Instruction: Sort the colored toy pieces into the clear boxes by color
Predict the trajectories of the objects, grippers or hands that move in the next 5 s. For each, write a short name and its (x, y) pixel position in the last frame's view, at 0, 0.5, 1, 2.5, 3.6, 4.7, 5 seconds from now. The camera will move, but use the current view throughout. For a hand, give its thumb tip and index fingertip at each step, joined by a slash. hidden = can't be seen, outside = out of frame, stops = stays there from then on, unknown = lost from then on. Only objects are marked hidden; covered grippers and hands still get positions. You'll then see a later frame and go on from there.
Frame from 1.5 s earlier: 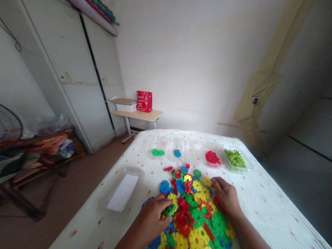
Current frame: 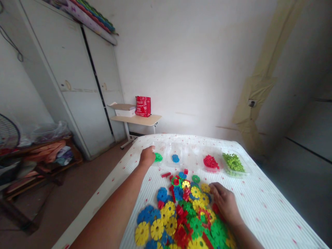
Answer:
yellow snowflake disc: (205, 187) (205, 187) hidden (203, 186) (190, 165) (193, 167) (193, 167)
left hand: (165, 157)/(162, 153) (157, 196)/(165, 194) (156, 212)/(165, 206) (156, 211)/(165, 207) stops
right hand: (211, 186)/(209, 189) (206, 188)/(203, 188) (196, 195)/(194, 189) (209, 187)/(205, 182) (198, 169)/(192, 168) (211, 192)/(203, 189) (214, 204)/(202, 193)

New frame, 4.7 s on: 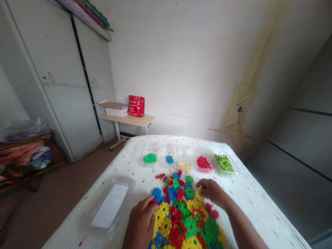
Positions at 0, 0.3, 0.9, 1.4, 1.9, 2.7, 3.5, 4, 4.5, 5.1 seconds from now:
yellow snowflake disc: (199, 196) (200, 197) (202, 199) (195, 167) (188, 164) (188, 164) (188, 164) (188, 164) (188, 164) hidden
red connector pieces: (212, 210) (212, 210) (212, 210) (212, 210) (212, 210) (212, 210) (212, 210) (214, 208) (214, 202) (212, 206)
right hand: (204, 192)/(197, 189) (206, 204)/(195, 193) (207, 204)/(200, 198) (193, 168)/(194, 164) (203, 168)/(203, 172) (224, 207)/(225, 212) (220, 205)/(221, 212) (214, 209)/(215, 213) (215, 205)/(214, 207) (213, 211)/(213, 212)

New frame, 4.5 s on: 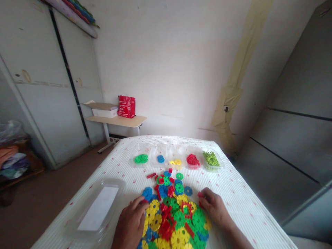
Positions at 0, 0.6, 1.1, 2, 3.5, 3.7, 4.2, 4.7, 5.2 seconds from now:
red connector pieces: (201, 196) (199, 199) (200, 165) (193, 161) hidden hidden hidden hidden hidden
bunch of red connector sticks: (188, 207) (188, 207) (188, 207) (188, 207) (188, 206) (182, 194) (186, 181) (189, 171) (191, 162)
left hand: (139, 212)/(149, 206) (141, 212)/(148, 207) (140, 212)/(149, 207) (139, 210)/(147, 205) (184, 206)/(189, 203) (181, 198)/(187, 198) (185, 224)/(189, 229) (186, 225)/(190, 230) (194, 160)/(192, 159)
right hand: (202, 198)/(201, 200) (200, 204)/(200, 204) (200, 169)/(197, 169) (211, 193)/(211, 197) stops

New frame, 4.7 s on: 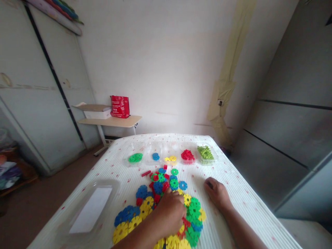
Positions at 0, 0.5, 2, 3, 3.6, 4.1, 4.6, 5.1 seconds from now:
bunch of red connector sticks: (183, 166) (185, 157) (186, 155) hidden hidden hidden hidden hidden
small red connector: (165, 167) hidden (166, 170) (184, 151) (184, 154) hidden hidden hidden
bunch of green snowflake discs: hidden hidden (155, 177) (155, 177) (155, 177) (155, 177) (162, 178) (162, 177)
left hand: (180, 218)/(185, 222) (187, 154)/(186, 154) (135, 201)/(140, 203) (136, 202)/(142, 199) (135, 202)/(142, 198) (148, 185)/(152, 174) (152, 183)/(156, 176) (156, 178)/(162, 174)
right hand: (206, 184)/(206, 187) (207, 184)/(205, 188) (168, 173)/(164, 170) (178, 158)/(175, 154) (185, 160)/(183, 157) (200, 183)/(197, 182) (199, 182)/(197, 185) (200, 182)/(198, 186)

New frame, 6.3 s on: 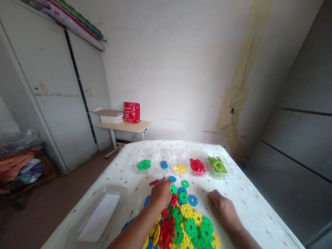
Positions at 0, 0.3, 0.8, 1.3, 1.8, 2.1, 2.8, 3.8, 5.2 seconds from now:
bunch of green snowflake discs: (173, 190) (173, 190) (175, 190) (176, 192) (176, 192) (176, 188) (178, 191) (186, 194) (144, 164)
left hand: (168, 192)/(173, 185) (169, 191)/(174, 185) (170, 191)/(177, 186) (172, 191)/(178, 187) (170, 192)/(173, 192) (169, 191)/(171, 193) (173, 190)/(177, 193) (182, 198)/(188, 194) (142, 216)/(148, 211)
right hand: (211, 198)/(209, 203) (211, 198)/(209, 203) (212, 199)/(210, 203) (211, 198)/(209, 203) (211, 198)/(209, 203) (211, 199)/(210, 203) (211, 199)/(209, 203) (212, 198)/(210, 204) (196, 201)/(194, 199)

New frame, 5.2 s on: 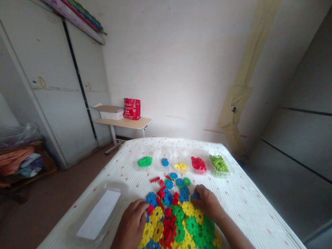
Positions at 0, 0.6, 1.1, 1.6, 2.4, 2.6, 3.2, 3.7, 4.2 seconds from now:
blue snowflake discs: (196, 197) (180, 182) (178, 184) (178, 183) (164, 163) stops
right hand: (197, 198)/(195, 197) (182, 182)/(180, 183) (182, 186)/(178, 183) (183, 188)/(178, 182) (173, 169)/(172, 171) (179, 178)/(175, 177) (178, 181)/(176, 181) (179, 180)/(176, 181) (172, 187)/(168, 183)

